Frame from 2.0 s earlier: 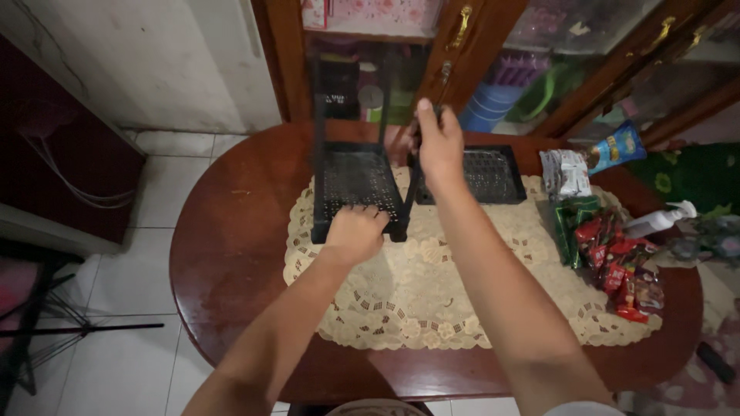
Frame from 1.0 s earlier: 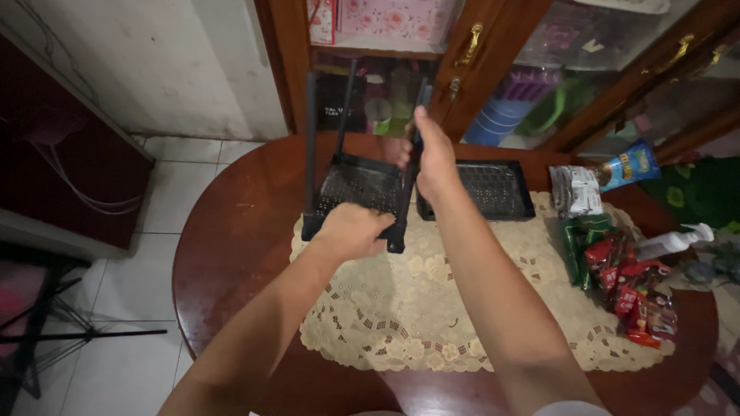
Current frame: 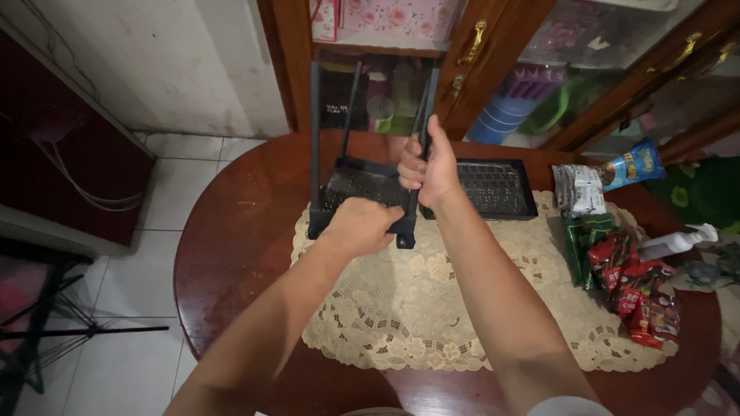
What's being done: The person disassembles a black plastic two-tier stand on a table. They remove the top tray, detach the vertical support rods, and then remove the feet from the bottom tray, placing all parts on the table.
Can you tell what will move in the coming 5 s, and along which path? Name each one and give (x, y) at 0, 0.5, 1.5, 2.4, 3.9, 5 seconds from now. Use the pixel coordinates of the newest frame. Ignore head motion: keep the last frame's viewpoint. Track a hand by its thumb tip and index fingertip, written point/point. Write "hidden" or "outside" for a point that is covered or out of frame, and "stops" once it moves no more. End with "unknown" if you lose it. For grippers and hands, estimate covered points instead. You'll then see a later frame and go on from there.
black perforated tray with wheels: (365, 194) (361, 192) (354, 192) (339, 196) (340, 196) (351, 199)
black support rod: (423, 148) (417, 146) (407, 131) (479, 248) (504, 287) (509, 298)
black support rod: (314, 139) (307, 138) (297, 134) (272, 143) (273, 145) (295, 152)
black support rod: (350, 111) (347, 110) (331, 113) (321, 104) (320, 108) (308, 113)
black support rod: (419, 116) hidden hidden (388, 112) (389, 115) (376, 112)
left hand: (388, 237)/(394, 220) (385, 234)/(390, 218) (379, 234)/(382, 219) (361, 237)/(359, 218) (359, 236)/(351, 218) (337, 234)/(340, 224)
right hand: (437, 113)/(422, 150) (417, 147)/(404, 167) (408, 133)/(398, 153) (476, 264)/(481, 260) (492, 288)/(512, 290) (400, 213)/(395, 210)

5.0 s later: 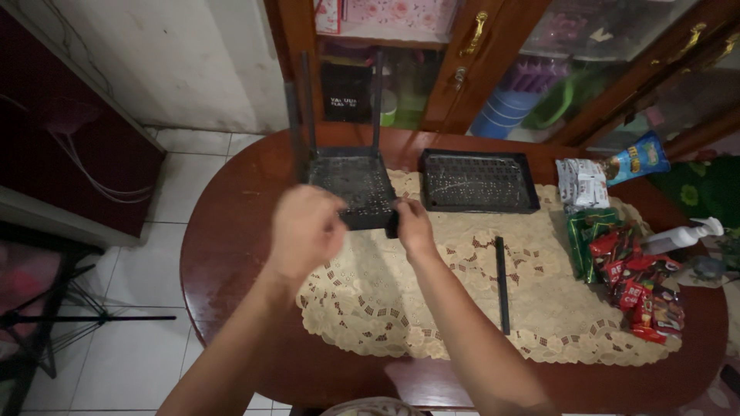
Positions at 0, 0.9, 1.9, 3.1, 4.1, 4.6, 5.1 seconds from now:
black perforated tray with wheels: (351, 188) (357, 202) (324, 177) (335, 195) (327, 194) (338, 195) (331, 194)
black support rod: (296, 141) (357, 153) (420, 133) (429, 140) (432, 148) (434, 145) (431, 152)
black support rod: (309, 102) (274, 128) (239, 84) (257, 104) (249, 101) (263, 105) (262, 102)
black support rod: (377, 101) (342, 111) (286, 79) (303, 103) (286, 101) (312, 104) (308, 101)
left hand: (335, 218)/(337, 209) (331, 199)/(348, 204) (350, 183)/(349, 186) (360, 194)/(359, 202) (356, 198)/(347, 197) stops
right hand: (399, 202)/(395, 200) (430, 192)/(415, 197) (408, 154)/(397, 151) (443, 137)/(419, 167) (435, 140)/(418, 151) (445, 133)/(425, 151) (436, 153)/(413, 166)

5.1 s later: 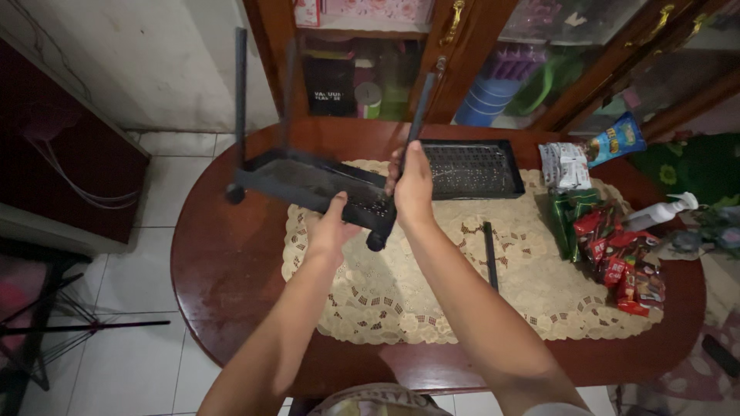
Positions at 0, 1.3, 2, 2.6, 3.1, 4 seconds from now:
black perforated tray with wheels: (317, 188) (331, 191) (330, 202) (322, 197) (323, 198) (326, 201)
black support rod: (413, 141) (423, 137) (415, 127) (461, 201) (486, 247) (482, 258)
black support rod: (240, 98) (256, 102) (254, 116) (237, 114) (240, 117) (246, 116)
black support rod: (288, 96) (309, 99) (303, 116) (288, 110) (289, 111) (296, 111)
left hand: (342, 194)/(337, 194) (350, 194)/(344, 205) (341, 208)/(341, 211) (336, 203)/(339, 211) (339, 208)/(338, 208) (342, 212)/(334, 213)
right hand: (418, 141)/(397, 156) (425, 137)/(419, 175) (423, 118)/(409, 135) (460, 209)/(465, 212) (482, 253)/(490, 257) (472, 260)/(489, 268)

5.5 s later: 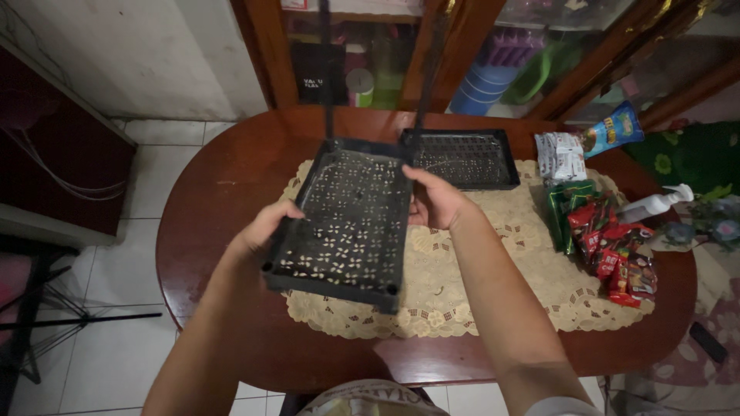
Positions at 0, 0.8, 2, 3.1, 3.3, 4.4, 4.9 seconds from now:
black perforated tray with wheels: (345, 222) (337, 170) (338, 176) (334, 181) (322, 180) (320, 185) (332, 188)
black support rod: (327, 69) (410, 80) hidden hidden (425, 96) hidden (433, 103)
black support rod: (428, 79) (439, 109) (440, 124) (437, 135) (419, 137) (408, 132) (429, 138)
left hand: (300, 209)/(321, 219) (351, 171)/(364, 189) (348, 180)/(359, 189) (339, 185)/(352, 193) (331, 185)/(341, 190) (328, 186)/(342, 195) (338, 187)/(350, 197)
right hand: (405, 167)/(389, 184) (379, 176)/(371, 181) (447, 130)/(424, 153) (441, 133)/(427, 166) (423, 138)/(405, 146) (408, 141)/(395, 154) (429, 144)/(409, 159)

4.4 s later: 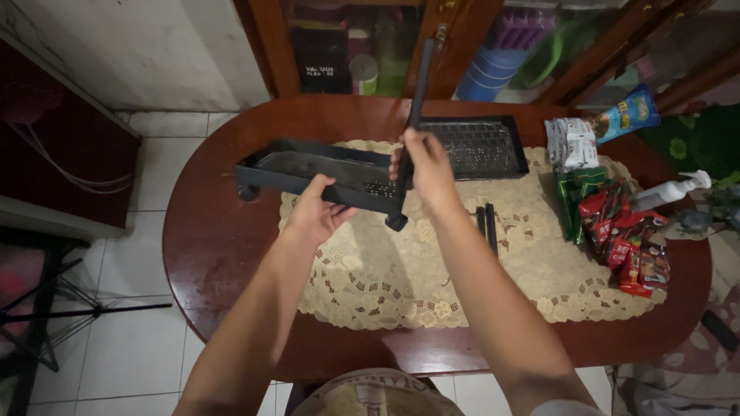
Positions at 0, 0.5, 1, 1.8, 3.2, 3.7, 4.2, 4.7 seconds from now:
black perforated tray with wheels: (324, 176) (336, 179) (340, 177) (341, 174) (323, 175) (329, 186) (343, 191) (335, 188)
black support rod: hidden (439, 90) (454, 85) hidden (437, 123) (449, 126) (456, 130) (440, 122)
black support rod: (414, 120) (435, 127) (443, 129) (450, 116) (474, 237) (473, 242) (472, 237) (472, 227)
left hand: (333, 176)/(346, 185) (343, 178)/(354, 188) (346, 176)/(358, 185) (346, 177)/(356, 185) (326, 196)/(337, 193) (323, 200)/(337, 199) (318, 196)/(339, 193) (297, 173)/(321, 175)
right hand: (414, 130)/(400, 144) (436, 132)/(416, 148) (449, 118)/(431, 154) (443, 110)/(443, 154) (470, 253)/(479, 250) (470, 262)/(484, 263) (442, 195)/(433, 187) (413, 199)/(400, 205)

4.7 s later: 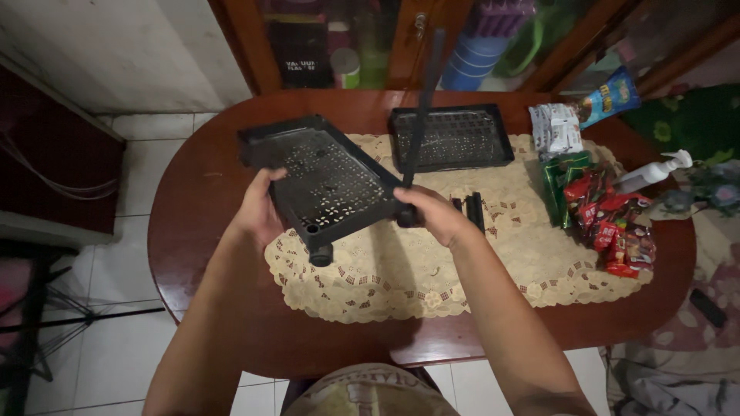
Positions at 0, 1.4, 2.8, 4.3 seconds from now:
black perforated tray with wheels: (320, 181) (332, 169) (329, 167) (315, 152)
black support rod: (423, 110) (395, 119) (416, 125) (444, 207)
left hand: (280, 167)/(306, 168) (336, 178)/(353, 180) (336, 180)/(349, 182) (308, 179)/(325, 175)
right hand: (399, 189)/(387, 196) (395, 138)/(393, 135) (406, 120)/(399, 148) (447, 218)/(453, 215)

